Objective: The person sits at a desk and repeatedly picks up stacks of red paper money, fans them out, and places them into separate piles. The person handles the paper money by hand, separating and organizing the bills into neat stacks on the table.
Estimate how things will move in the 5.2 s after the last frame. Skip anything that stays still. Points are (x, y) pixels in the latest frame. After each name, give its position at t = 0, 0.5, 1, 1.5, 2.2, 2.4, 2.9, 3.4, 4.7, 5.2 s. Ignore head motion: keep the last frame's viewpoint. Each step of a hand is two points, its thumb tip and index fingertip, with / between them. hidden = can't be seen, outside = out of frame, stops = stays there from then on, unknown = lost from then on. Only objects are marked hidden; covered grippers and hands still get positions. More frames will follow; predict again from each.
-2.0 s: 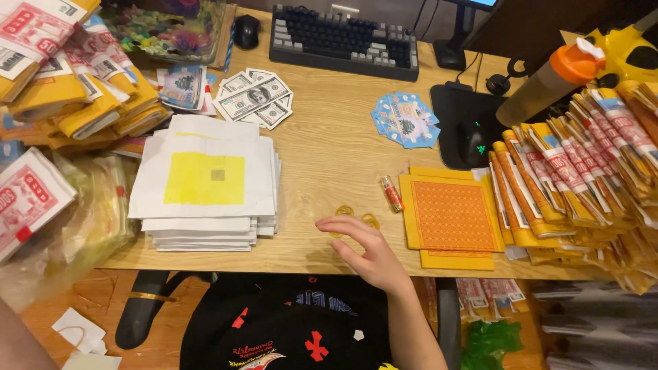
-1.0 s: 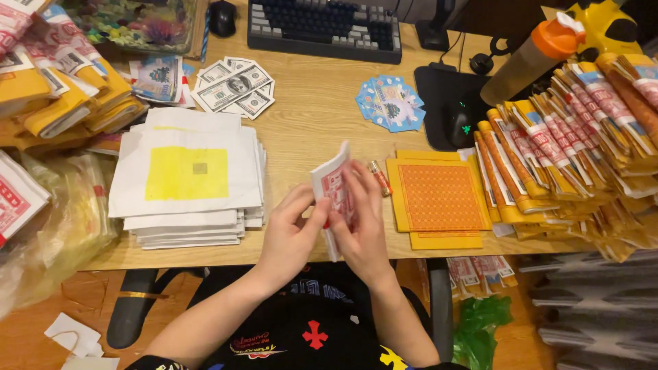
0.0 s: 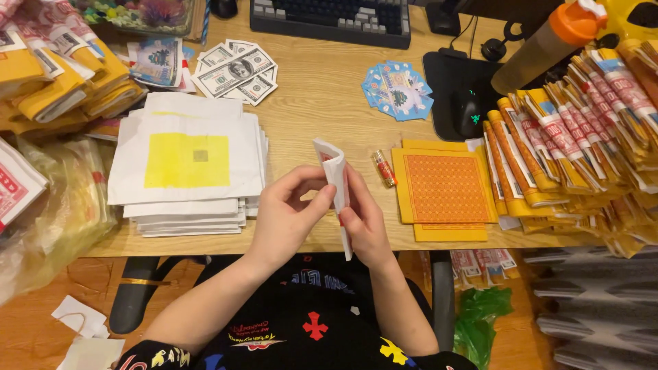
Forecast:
thick stack of red paper money: (337, 191) (330, 162) (338, 174) (307, 169) (300, 195) (288, 196) (305, 194) (293, 217) (296, 193) (293, 183)
thin stack of red paper money: hidden hidden hidden (396, 158) (452, 193) stops
small red and gold tube: (385, 169) (385, 169) (385, 169) (383, 165) (381, 163) (385, 159) (299, 218) hidden (311, 189) (296, 197)
left hand: (334, 190)/(335, 170) (329, 190)/(341, 187) (331, 184)/(337, 179) (301, 158)/(308, 151) (295, 197)/(300, 174) (272, 203)/(305, 181) (295, 174)/(321, 157) (309, 194)/(321, 151) (268, 164)/(315, 153) (259, 169)/(298, 134)
right hand: (336, 209)/(341, 160) (353, 191)/(361, 165) (336, 184)/(350, 171) (411, 164)/(426, 144) (383, 173)/(389, 161) (383, 170)/(385, 161) (303, 210)/(293, 202) (306, 219)/(293, 210) (309, 202)/(304, 186) (301, 200)/(298, 192)

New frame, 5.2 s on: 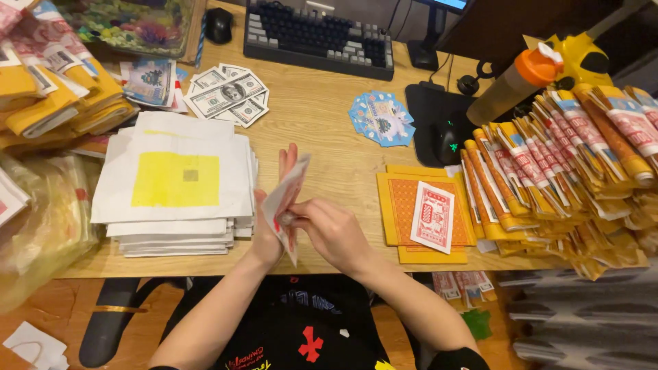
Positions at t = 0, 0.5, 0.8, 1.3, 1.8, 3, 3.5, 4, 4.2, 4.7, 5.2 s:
thick stack of red paper money: (286, 206) (286, 217) (273, 209) (290, 218) (274, 217) (278, 211) (285, 216) (281, 220) (282, 217) (294, 223) (285, 222)
small red and gold tube: (288, 219) (279, 218) (273, 217) hidden hidden (280, 221) (280, 226) (281, 231) (281, 233) hidden hidden
left hand: (253, 191)/(291, 158) (259, 179)/(306, 178) (231, 193)/(271, 152) (265, 187)/(298, 167) (249, 186)/(289, 163) (251, 184)/(283, 146) (252, 190)/(294, 151) (264, 189)/(298, 164) (244, 203)/(280, 152) (260, 203)/(289, 154) (258, 183)/(305, 170)
right hand: (293, 222)/(290, 214) (288, 251)/(284, 244) (283, 228)/(280, 215) (291, 240)/(286, 232) (293, 236)/(288, 226) (290, 224)/(288, 214) (294, 230)/(286, 223) (290, 236)/(288, 229) (288, 234)/(287, 227) (293, 238)/(293, 234) (296, 238)/(297, 236)

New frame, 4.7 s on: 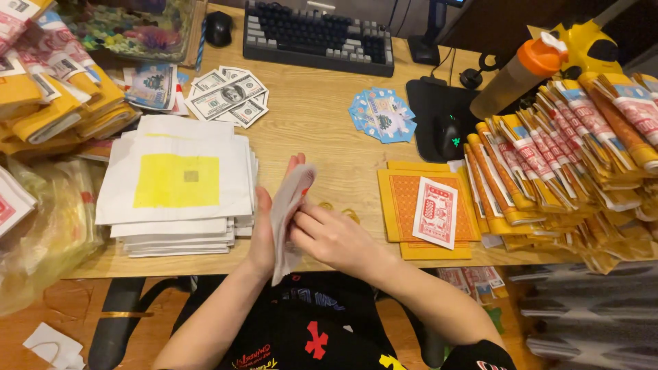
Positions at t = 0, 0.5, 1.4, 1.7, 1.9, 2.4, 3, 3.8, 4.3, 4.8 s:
thick stack of red paper money: (290, 218) (285, 218) (298, 192) (310, 177) (268, 161) (324, 166) (348, 181) (339, 197) (333, 199) (333, 200)
small red and gold tube: hidden hidden (297, 204) (303, 198) (338, 194) hidden hidden hidden hidden hidden
left hand: (254, 198)/(285, 150) (256, 180)/(303, 166) (269, 190)/(301, 192) (292, 197)/(290, 190) (253, 176)/(245, 163) (306, 170)/(293, 153) (307, 191)/(299, 173) (315, 211)/(307, 207) (311, 213)/(305, 208) (311, 216)/(306, 208)
right hand: (291, 233)/(291, 229) (293, 233)/(294, 231) (288, 222)/(299, 203) (301, 206)/(306, 191) (333, 202)/(335, 188) (333, 208)/(340, 174) (354, 196)/(371, 169) (366, 189)/(390, 144) (354, 184)/(369, 149) (358, 180)/(369, 155)

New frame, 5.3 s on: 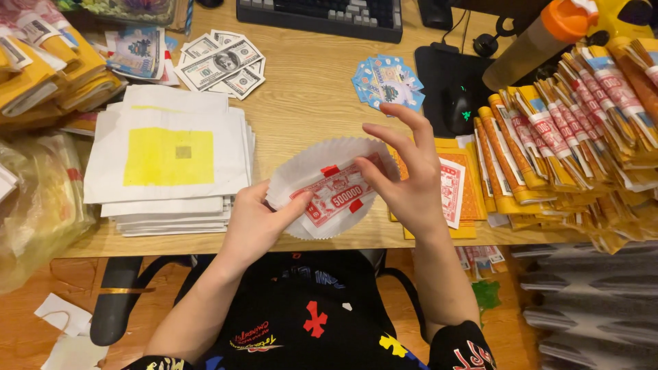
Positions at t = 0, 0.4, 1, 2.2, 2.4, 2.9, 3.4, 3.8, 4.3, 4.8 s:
thick stack of red paper money: (332, 189) (330, 190) (322, 203) (315, 211) (315, 211) (315, 211) (315, 211) (315, 211) (315, 211) (317, 194)
red paper money with red band: hidden hidden (339, 195) (337, 181) (334, 176) (316, 166) (341, 155) (323, 159) (328, 132) (305, 96)
left hand: (312, 197)/(308, 189) (312, 198)/(307, 189) (315, 198)/(306, 188) (320, 175)/(321, 159) (312, 170)/(311, 153) (293, 165)/(297, 151) (301, 165)/(294, 144) (297, 162)/(299, 149) (283, 149)/(271, 129) (318, 191)/(322, 186)
right hand: (356, 157)/(366, 128) (363, 156)/(366, 141) (362, 197)/(372, 151) (360, 169)/(378, 132) (348, 173)/(358, 151) (340, 171)/(346, 154) (369, 161)/(376, 149) (360, 166)/(377, 144) (355, 136)/(359, 131) (323, 110)/(328, 110)

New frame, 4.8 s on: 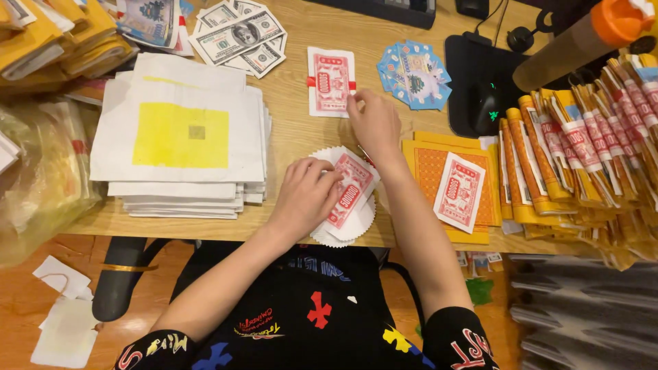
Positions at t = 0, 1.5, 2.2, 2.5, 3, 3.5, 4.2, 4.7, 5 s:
thick stack of red paper money: (342, 195) (331, 200) (332, 202) (342, 212) (342, 212) (342, 212) (342, 212) (339, 188) (335, 188)
small batch of red paper money: hidden hidden hidden (341, 194) (353, 166) (338, 166) (331, 70) (327, 71) (335, 61)
left hand: (335, 185)/(339, 180) (344, 212)/(342, 205) (347, 208)/(348, 194) (340, 164)/(337, 153) (332, 168)/(333, 156) (319, 162)/(326, 157) (340, 182)/(349, 169) (347, 190)/(357, 183) (345, 213)/(351, 205)
right hand: (346, 98)/(350, 97) (357, 153)/(327, 148) (350, 165)/(338, 121) (353, 176)/(343, 127) (366, 163)/(396, 124) (347, 179)/(359, 148) (346, 65)/(353, 62) (333, 89)/(335, 75) (337, 93)/(337, 83)

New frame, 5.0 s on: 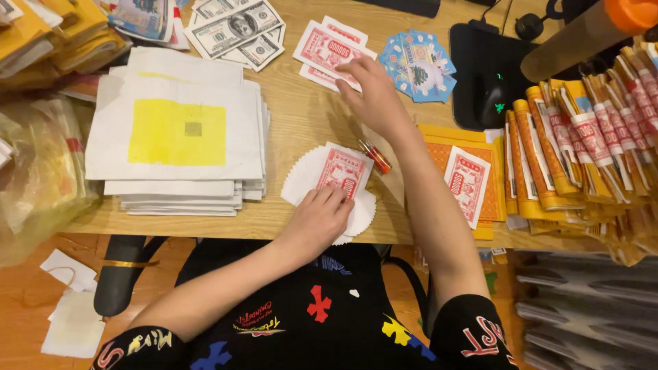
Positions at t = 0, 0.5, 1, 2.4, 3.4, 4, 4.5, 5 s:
small batch of red paper money: (333, 53) (300, 48) stops
small batch of red paper money: hidden hidden hidden (341, 173) (349, 73) (336, 50) (329, 50) (334, 44)
left hand: (344, 211)/(351, 203) (340, 214)/(342, 210) (339, 214)/(339, 212) (328, 173)/(330, 158) (303, 154)/(292, 130) (310, 161)/(300, 138) (309, 160)/(307, 143) (337, 228)/(338, 224)
right hand: (336, 87)/(335, 77) (344, 153)/(317, 142) (340, 152)/(308, 151) (356, 165)/(343, 121) (367, 107)/(369, 109) (360, 68)/(365, 72) (357, 71)/(339, 64) (336, 99)/(324, 93)

